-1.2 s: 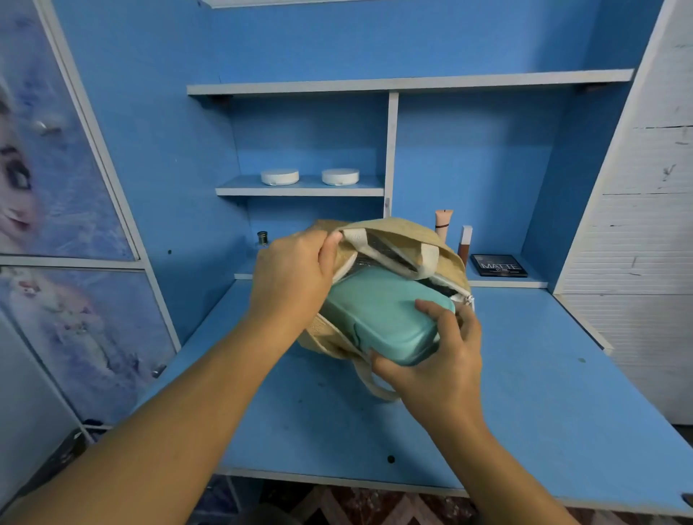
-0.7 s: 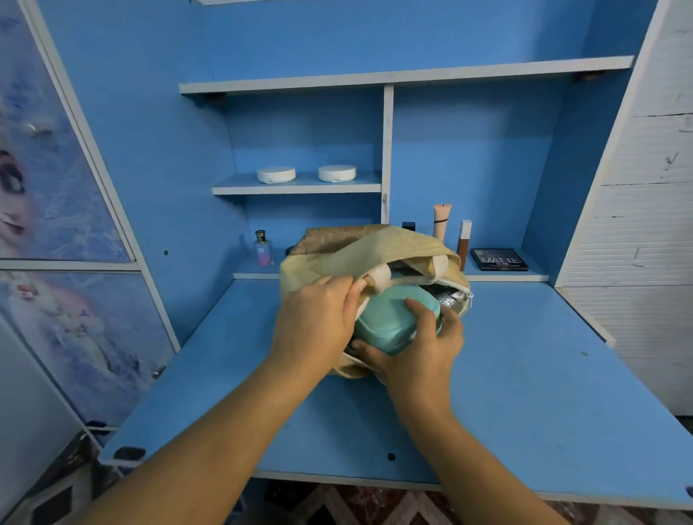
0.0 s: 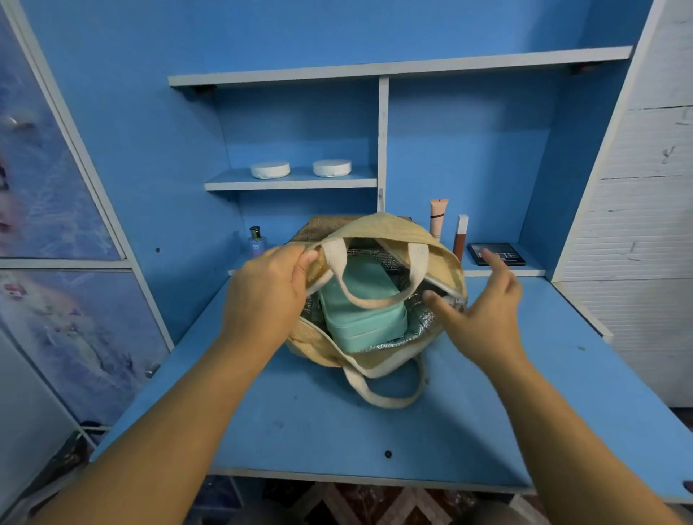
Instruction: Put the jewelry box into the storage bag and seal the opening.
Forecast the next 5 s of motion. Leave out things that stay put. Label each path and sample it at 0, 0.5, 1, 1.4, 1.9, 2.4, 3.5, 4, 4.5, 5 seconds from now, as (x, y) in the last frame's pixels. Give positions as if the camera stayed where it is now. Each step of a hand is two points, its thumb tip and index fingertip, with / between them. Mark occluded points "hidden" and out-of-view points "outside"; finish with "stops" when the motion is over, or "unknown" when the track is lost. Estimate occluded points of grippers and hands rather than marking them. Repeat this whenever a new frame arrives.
teal jewelry box: (363, 306) (364, 288) (356, 305) (338, 307) (361, 293) hidden (398, 325) stops
tan canvas storage bag: (374, 287) (362, 260) (358, 280) (355, 281) (367, 268) (367, 264) (357, 295) (355, 286) (359, 285) (359, 289)
left hand: (308, 248)/(299, 267) (275, 204)/(271, 217) (287, 228)/(279, 247) (270, 301)/(261, 282) (245, 290)/(247, 290) (248, 280)/(241, 282) (430, 347)/(425, 337) (432, 346)/(426, 340) (422, 342)/(419, 352) (426, 368)/(438, 339)
right hand: (428, 295)/(477, 257) (406, 255)/(448, 228) (387, 305)/(440, 257) (423, 327)/(433, 329) (492, 274)/(492, 277) (478, 280)/(481, 279) (450, 335)/(447, 339) (442, 301)/(447, 336) (448, 300)/(447, 331) (456, 321)/(443, 349)

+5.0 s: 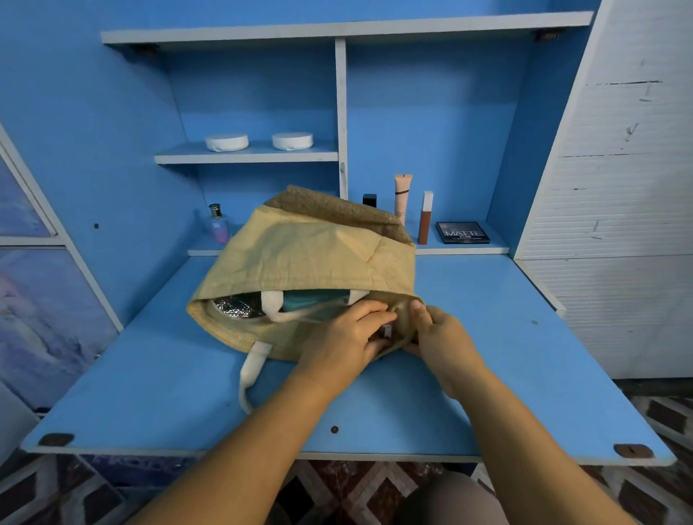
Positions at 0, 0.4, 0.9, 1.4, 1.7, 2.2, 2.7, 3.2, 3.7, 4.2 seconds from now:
tan canvas storage bag: (314, 265) (315, 266) (310, 263) (329, 265) (327, 276) (327, 279) (315, 278) (327, 273) (371, 231) (445, 200)
left hand: (381, 344)/(392, 314) (382, 337)/(391, 309) (374, 311)/(379, 307) (322, 297)/(322, 302) (316, 337)/(310, 337) (250, 336)/(226, 329) (208, 340)/(212, 320) (220, 317)/(239, 282) (274, 191)/(260, 189) (363, 156)/(350, 145)
right hand: (409, 296)/(399, 325) (412, 299)/(394, 316) (380, 317)/(396, 305) (439, 284)/(441, 284) (366, 331)/(376, 311) (404, 289)/(411, 296) (412, 311)/(397, 299) (446, 318)/(419, 280) (456, 204)/(458, 187) (520, 159)/(531, 145)

